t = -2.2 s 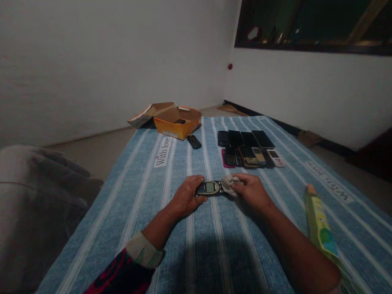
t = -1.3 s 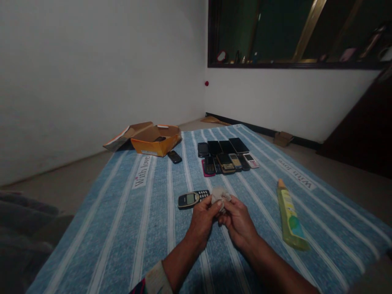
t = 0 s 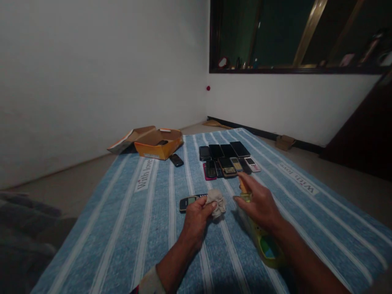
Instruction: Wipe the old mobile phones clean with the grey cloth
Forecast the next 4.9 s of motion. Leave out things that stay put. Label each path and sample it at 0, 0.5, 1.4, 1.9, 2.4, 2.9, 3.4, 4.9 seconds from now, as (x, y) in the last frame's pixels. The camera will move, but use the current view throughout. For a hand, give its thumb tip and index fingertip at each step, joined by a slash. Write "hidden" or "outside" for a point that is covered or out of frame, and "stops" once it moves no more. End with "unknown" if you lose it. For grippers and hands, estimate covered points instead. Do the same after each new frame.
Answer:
grey cloth: (216, 203) (218, 203) (215, 201) (216, 203) (220, 205) (213, 201) (204, 203) (188, 210)
yellow-green spray bottle: (262, 232) (257, 241) (258, 241) (284, 228) (292, 222) stops
left hand: (219, 203)/(220, 199) (220, 205)/(221, 203) (217, 202)/(218, 201) (218, 203)/(219, 199) (224, 206)/(224, 201) (217, 203)/(219, 201) (188, 218)/(186, 201) (189, 218)/(188, 209)
right hand: (238, 196)/(235, 172) (234, 201)/(225, 181) (236, 200)/(228, 179) (271, 187)/(275, 179) (232, 208)/(228, 196) (211, 202)/(209, 199) (210, 200)/(207, 203) (190, 214)/(187, 217)

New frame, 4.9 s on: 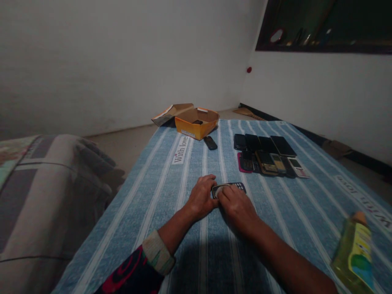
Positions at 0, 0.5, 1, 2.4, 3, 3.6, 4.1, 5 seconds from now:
dark blue and silver keypad phone: (228, 189) (226, 191) (219, 190) (230, 190) (228, 188) (234, 187) stops
left hand: (218, 199)/(219, 191) (220, 203)/(218, 191) (219, 200)/(218, 189) (219, 200)/(220, 186) (221, 199)/(221, 186) (230, 198)/(229, 186) stops
right hand: (221, 196)/(217, 198) (232, 192)/(228, 192) (223, 195)/(221, 195) (235, 192)/(232, 192) (237, 189)/(235, 190) (241, 190)/(239, 194) stops

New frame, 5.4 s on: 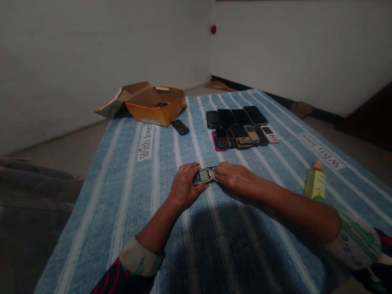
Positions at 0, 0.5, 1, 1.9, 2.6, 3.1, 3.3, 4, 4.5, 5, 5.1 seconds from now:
grey cloth: hidden hidden hidden (221, 169) (218, 173) (215, 176) (214, 178) (210, 175) hidden hidden hidden
left hand: (206, 186)/(203, 171) (205, 187)/(203, 171) (205, 187)/(204, 171) (205, 187)/(203, 172) (206, 183)/(204, 172) (206, 183)/(204, 172) (205, 185)/(204, 172) (205, 186)/(202, 172) (204, 185)/(196, 173) (202, 188)/(196, 179) (202, 188)/(195, 180)
right hand: (219, 180)/(217, 180) (217, 175)/(217, 177) (219, 171)/(217, 174) (223, 174)/(220, 176) (208, 184)/(207, 186) (207, 186)/(205, 187) (214, 183)/(211, 183) (212, 183)/(209, 185) (223, 175)/(215, 176) (220, 177)/(211, 178) (218, 177)/(210, 179)

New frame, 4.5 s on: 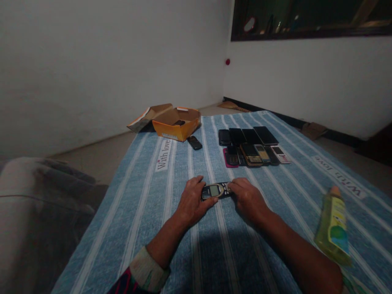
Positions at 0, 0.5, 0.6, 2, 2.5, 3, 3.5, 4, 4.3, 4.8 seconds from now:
left hand: (215, 199)/(208, 186) (214, 202)/(208, 192) (213, 202)/(207, 193) (212, 202)/(206, 176) (212, 203)/(206, 176) (212, 202)/(208, 178) (213, 201)/(212, 182) (221, 193)/(222, 195) stops
right hand: (235, 190)/(226, 191) (231, 192)/(223, 193) (229, 192)/(222, 193) (220, 189)/(218, 196) (232, 187)/(227, 193) (227, 191)/(222, 195) (228, 191)/(222, 194) (227, 191)/(221, 195) (235, 188)/(229, 191) (234, 190)/(228, 193)

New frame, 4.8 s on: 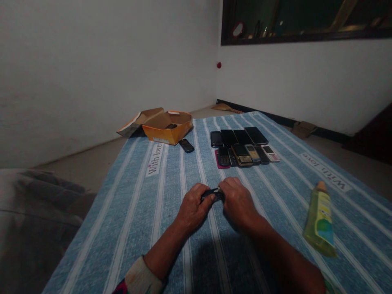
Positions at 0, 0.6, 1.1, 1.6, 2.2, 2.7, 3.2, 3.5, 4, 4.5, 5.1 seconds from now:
dark blue and silver keypad phone: (214, 194) (216, 193) (219, 192) (223, 189) (209, 184) (203, 190) (198, 191) (201, 189) (198, 191) stops
grey cloth: (219, 189) (224, 187) (228, 185) (227, 185) (214, 178) (206, 187) (200, 185) (204, 185) stops
left hand: (213, 195)/(213, 197) (213, 194)/(213, 197) (215, 196)/(216, 195) (221, 192)/(219, 195) (216, 186)/(217, 187) (208, 192)/(210, 192) stops
right hand: (225, 191)/(220, 195) (231, 188)/(222, 191) (232, 187)/(224, 190) (230, 186)/(223, 191) (221, 181)/(211, 183) (213, 188)/(205, 190) (208, 193)/(199, 190) (210, 190)/(203, 191) stops

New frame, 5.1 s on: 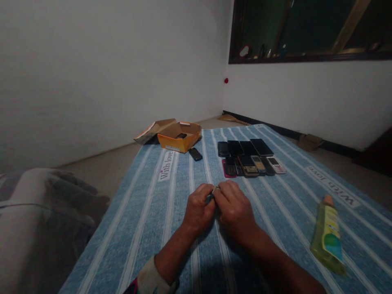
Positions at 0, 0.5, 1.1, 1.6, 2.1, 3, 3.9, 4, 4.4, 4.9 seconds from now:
dark blue and silver keypad phone: (210, 197) (212, 196) (214, 195) (211, 195) (212, 195) (211, 194) (213, 192) (212, 191) (213, 190) (220, 196)
grey cloth: (215, 190) (217, 190) (220, 189) (218, 188) (219, 189) (219, 189) (224, 192) (224, 192) (220, 186) (208, 196)
left hand: (218, 196)/(220, 196) (219, 196)/(221, 196) (219, 196)/(220, 195) (218, 196)/(219, 194) (219, 195)/(220, 195) (218, 195)/(219, 195) (217, 195)/(218, 195) (216, 195)/(217, 195) (219, 193)/(221, 189) (214, 204)/(216, 204)
right hand: (221, 194)/(215, 197) (222, 196)/(215, 197) (226, 193)/(219, 194) (222, 194)/(214, 195) (222, 196)/(215, 195) (223, 193)/(216, 196) (229, 191)/(216, 188) (229, 192)/(216, 187) (225, 189)/(214, 190) (212, 202)/(205, 204)

